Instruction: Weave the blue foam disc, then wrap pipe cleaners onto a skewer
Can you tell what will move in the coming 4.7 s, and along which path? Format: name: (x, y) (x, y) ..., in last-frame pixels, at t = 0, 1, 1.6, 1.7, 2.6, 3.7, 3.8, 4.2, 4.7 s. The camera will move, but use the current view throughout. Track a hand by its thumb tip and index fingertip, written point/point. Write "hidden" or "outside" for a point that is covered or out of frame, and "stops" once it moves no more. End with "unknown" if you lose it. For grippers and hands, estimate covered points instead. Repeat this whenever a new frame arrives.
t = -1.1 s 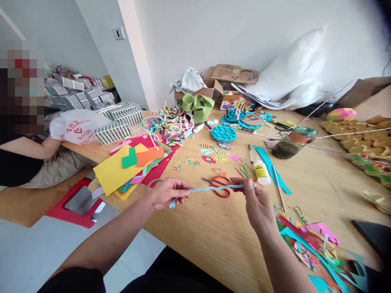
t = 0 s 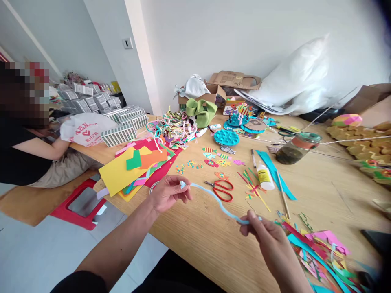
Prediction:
light blue pipe cleaner: (219, 202) (213, 285) outside outside (222, 232) outside outside (206, 231) hidden
left hand: (187, 188)/(189, 184) (216, 226)/(223, 219) (223, 235)/(221, 236) (222, 237)/(221, 237) (209, 234)/(218, 236) (228, 244)/(223, 245) (229, 251)/(222, 251) (219, 233)/(218, 240) (215, 233)/(218, 237)
right hand: (246, 213)/(240, 227) (228, 231)/(222, 231) (229, 233)/(226, 237) (229, 232)/(226, 235) (223, 223)/(223, 230) (230, 232)/(225, 233) (231, 235)/(225, 236) (225, 227)/(226, 232) (221, 230)/(222, 237)

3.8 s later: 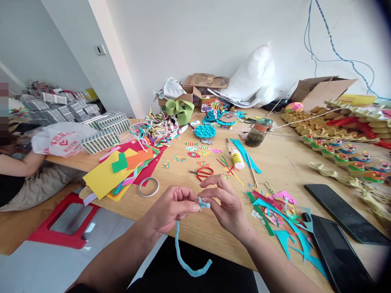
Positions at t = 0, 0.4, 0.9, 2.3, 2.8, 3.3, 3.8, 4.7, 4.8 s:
light blue pipe cleaner: (178, 254) (187, 201) hidden (195, 199) (205, 197) (187, 261) (186, 232) (181, 241) (180, 245)
left hand: (201, 207)/(198, 210) (197, 201)/(196, 207) (194, 203)/(198, 206) (197, 200)/(200, 201) (197, 203)/(202, 203) (207, 211)/(203, 213) (204, 209)/(206, 212) (192, 191)/(192, 195) (193, 192)/(192, 196)
right hand: (204, 198)/(199, 199) (199, 194)/(202, 200) (198, 199)/(201, 205) (201, 200)/(201, 200) (203, 202)/(205, 206) (210, 203)/(207, 204) (207, 201)/(207, 207) (207, 203)/(205, 208) (203, 203)/(203, 208)

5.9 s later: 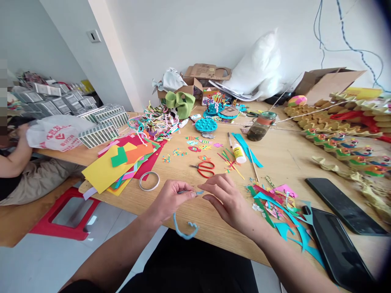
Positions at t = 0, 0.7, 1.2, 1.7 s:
light blue pipe cleaner: (178, 231) (204, 175) (212, 177) (204, 183)
left hand: (198, 193)/(198, 197) (187, 188)/(191, 189) (178, 183)/(178, 190) (167, 172)/(164, 177)
right hand: (208, 196)/(200, 191) (235, 165)/(235, 172) (252, 167)/(253, 171) (247, 188)/(249, 194)

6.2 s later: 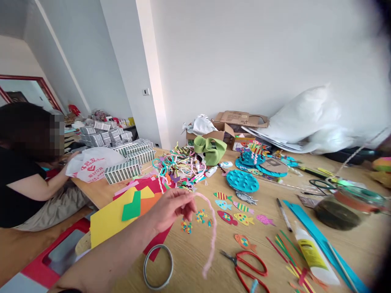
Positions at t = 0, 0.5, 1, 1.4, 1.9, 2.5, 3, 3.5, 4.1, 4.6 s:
pink pipe cleaner: (214, 223) (213, 253) (213, 265) (170, 187) (159, 180) (160, 184) (172, 190) (177, 198) stops
white pipe cleaner: hidden hidden hidden hidden hidden hidden (182, 156) (182, 158) (188, 183) (190, 187)
left hand: (193, 195)/(194, 209) (185, 226)/(191, 223) (176, 237)/(170, 243) (152, 186)/(149, 192) (150, 180)/(149, 183) (155, 183)/(155, 186) (158, 185)/(156, 187) (178, 184)/(179, 185) (183, 172)/(185, 170) (175, 168)/(178, 164)

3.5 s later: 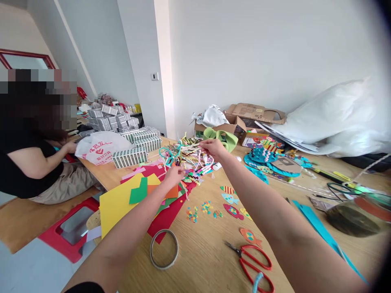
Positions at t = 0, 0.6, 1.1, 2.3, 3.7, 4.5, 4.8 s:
pink pipe cleaner: (184, 187) (185, 191) (185, 190) (166, 212) (209, 270) outside outside
white pipe cleaner: (192, 148) (197, 174) (199, 177) (211, 223) (247, 290) outside outside
left hand: (186, 174)/(187, 175) (191, 163)/(194, 160) (185, 158)/(187, 154) (168, 184)/(173, 182) (228, 227)/(229, 221) (253, 263)/(246, 259) (239, 248)/(227, 258)
right hand: (196, 145)/(199, 145) (205, 180)/(208, 180) (212, 188)/(214, 188) (272, 279)/(271, 289) outside outside outside

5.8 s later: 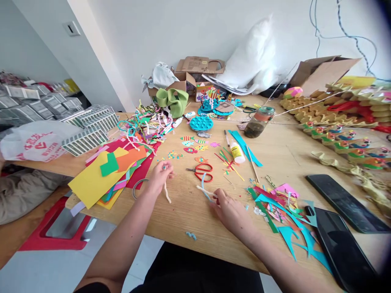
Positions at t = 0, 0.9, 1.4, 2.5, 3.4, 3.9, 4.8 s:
light blue pipe cleaner: (205, 189) (204, 199) (199, 189) (191, 169) (207, 196) (208, 202) (198, 198)
white pipe cleaner: (206, 192) (209, 184) (203, 189) (195, 168) (203, 190) (203, 196) (199, 195)
left hand: (174, 167)/(171, 163) (197, 181)/(203, 179) (199, 179)/(204, 177) (172, 138)/(177, 136) (176, 164)/(177, 162) (177, 170)/(178, 168) (170, 168)/(172, 166)
right hand: (214, 201)/(214, 201) (217, 192)/(215, 202) (203, 195)/(205, 206) (205, 186)/(206, 195) (223, 210)/(225, 222) (226, 218)/(230, 233) (225, 219)/(222, 226)

